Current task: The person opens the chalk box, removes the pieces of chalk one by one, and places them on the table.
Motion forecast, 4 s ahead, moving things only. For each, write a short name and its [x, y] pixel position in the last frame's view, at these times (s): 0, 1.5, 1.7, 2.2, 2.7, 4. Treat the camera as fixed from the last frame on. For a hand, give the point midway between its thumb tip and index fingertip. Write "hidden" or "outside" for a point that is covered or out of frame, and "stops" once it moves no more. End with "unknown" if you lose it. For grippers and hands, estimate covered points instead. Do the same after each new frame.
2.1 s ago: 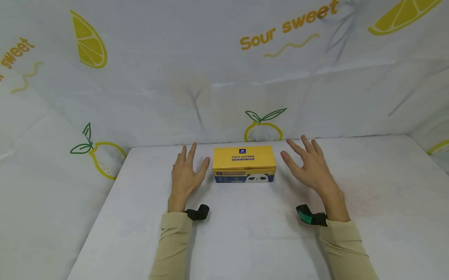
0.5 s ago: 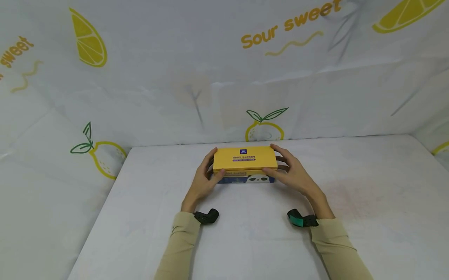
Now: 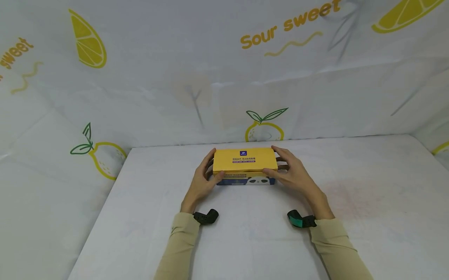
left hand: [225, 160] [218, 162] [218, 162] [216, 160] [221, 156] [225, 157]

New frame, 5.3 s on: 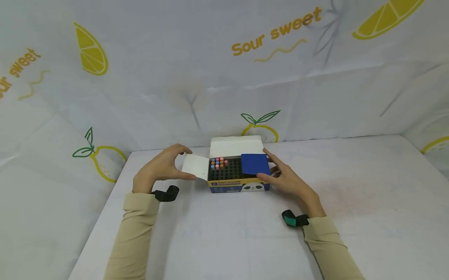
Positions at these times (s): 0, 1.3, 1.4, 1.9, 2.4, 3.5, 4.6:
left hand: [197, 166] [220, 167] stops
right hand: [267, 162] [266, 162] [266, 161] [264, 159] [249, 155] [288, 166] [264, 160]

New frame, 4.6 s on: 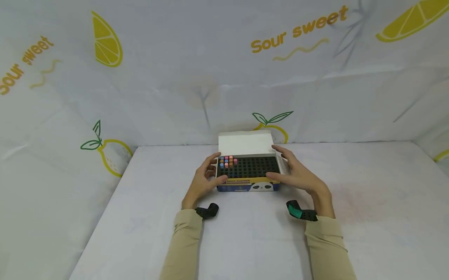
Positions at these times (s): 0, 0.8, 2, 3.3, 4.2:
pink chalk stick: [236, 162] [236, 162] [235, 161] [257, 174] [288, 209]
right hand: [275, 161] [244, 154] [240, 160] [263, 169] [290, 202]

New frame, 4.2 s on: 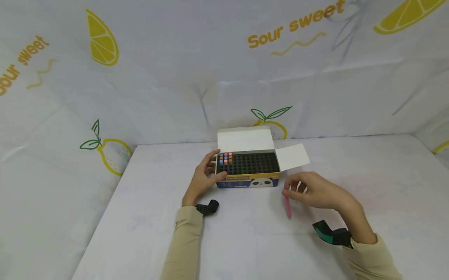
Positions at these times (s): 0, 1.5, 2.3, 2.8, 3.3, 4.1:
right hand: [290, 197] [292, 199] [283, 194] [266, 181] [247, 157] [233, 161]

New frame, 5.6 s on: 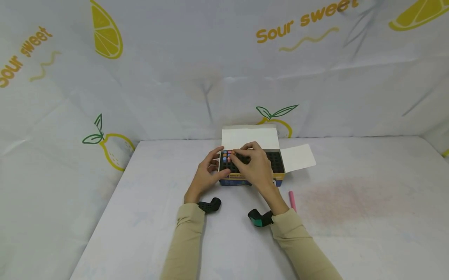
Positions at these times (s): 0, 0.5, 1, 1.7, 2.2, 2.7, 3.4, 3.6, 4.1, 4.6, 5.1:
orange chalk stick: [234, 158] [234, 156] [235, 157] [240, 170] [247, 185] [270, 195] [302, 208] [307, 209] [309, 209] [307, 205] [307, 204]
right hand: [237, 154] [239, 151] [241, 148] [246, 162] [251, 176] [271, 189] [304, 200] [309, 201] [310, 200] [306, 195] [305, 195]

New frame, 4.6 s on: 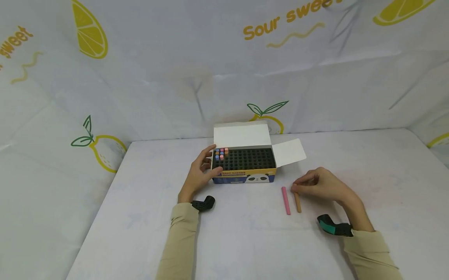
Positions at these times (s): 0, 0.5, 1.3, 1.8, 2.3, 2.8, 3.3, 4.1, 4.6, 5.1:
right hand: [298, 190] [297, 190] [297, 189] [293, 187] [284, 186] [268, 180] [251, 167] [232, 151] [232, 155] [230, 150]

